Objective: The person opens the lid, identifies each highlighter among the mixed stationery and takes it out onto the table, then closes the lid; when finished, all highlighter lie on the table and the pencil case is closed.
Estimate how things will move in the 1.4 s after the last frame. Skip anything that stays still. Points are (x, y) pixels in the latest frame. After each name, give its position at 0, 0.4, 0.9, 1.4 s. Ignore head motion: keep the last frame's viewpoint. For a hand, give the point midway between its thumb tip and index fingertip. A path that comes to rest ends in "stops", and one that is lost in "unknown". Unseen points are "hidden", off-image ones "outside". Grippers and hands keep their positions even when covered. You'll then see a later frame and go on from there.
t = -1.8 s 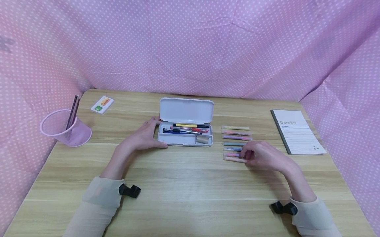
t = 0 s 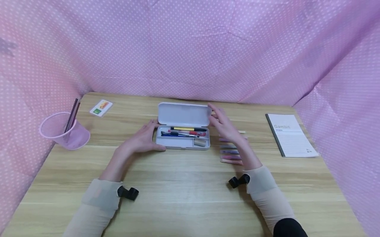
right hand: (208, 110) (207, 113) (199, 124) (191, 136)

